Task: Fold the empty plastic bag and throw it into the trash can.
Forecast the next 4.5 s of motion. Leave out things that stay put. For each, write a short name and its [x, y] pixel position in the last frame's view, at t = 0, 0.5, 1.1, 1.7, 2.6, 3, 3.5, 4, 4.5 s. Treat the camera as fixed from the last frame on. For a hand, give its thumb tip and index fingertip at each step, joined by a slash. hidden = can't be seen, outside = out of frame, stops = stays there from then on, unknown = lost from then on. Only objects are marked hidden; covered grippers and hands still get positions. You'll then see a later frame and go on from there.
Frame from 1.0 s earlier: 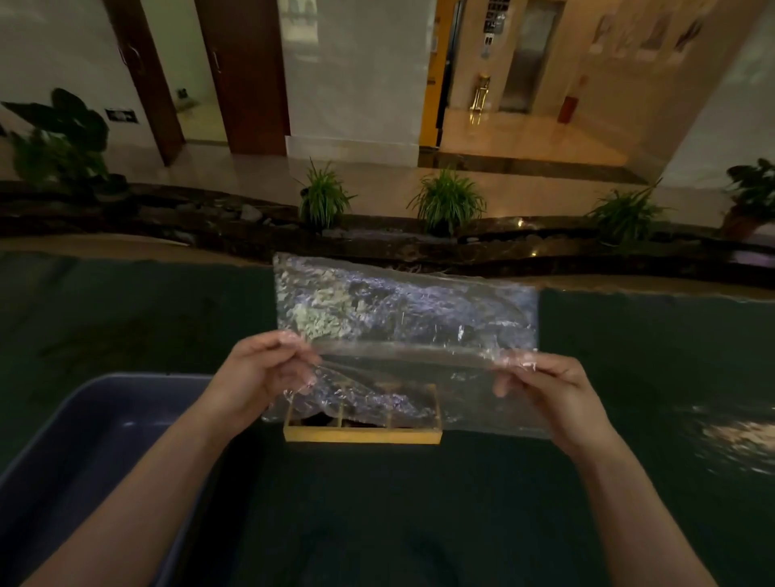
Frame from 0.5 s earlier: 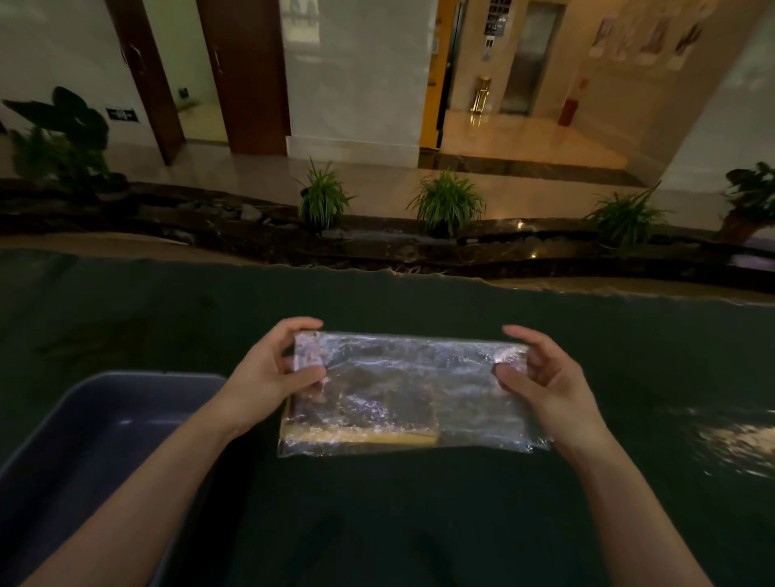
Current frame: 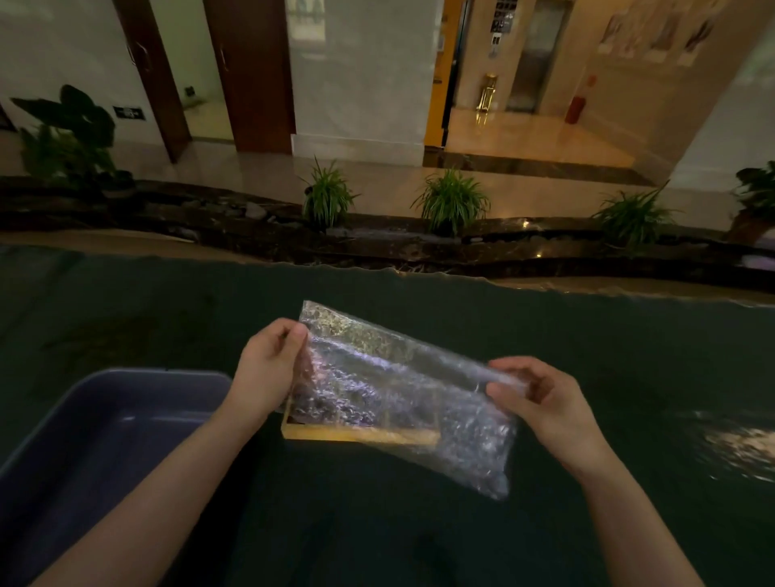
clear plastic bag: [403, 396] [390, 437] [399, 354] [384, 407] [455, 408] outside outside outside outside
left hand: [298, 326]/[309, 338] [342, 320]/[350, 327] [379, 352]/[383, 346] [343, 350]/[355, 356] [430, 417]/[423, 372] outside/[585, 549] outside outside outside
right hand: [491, 389]/[488, 369] [452, 418]/[438, 396] [420, 343]/[416, 354] [447, 358]/[419, 361] [474, 433]/[474, 431] outside outside outside outside

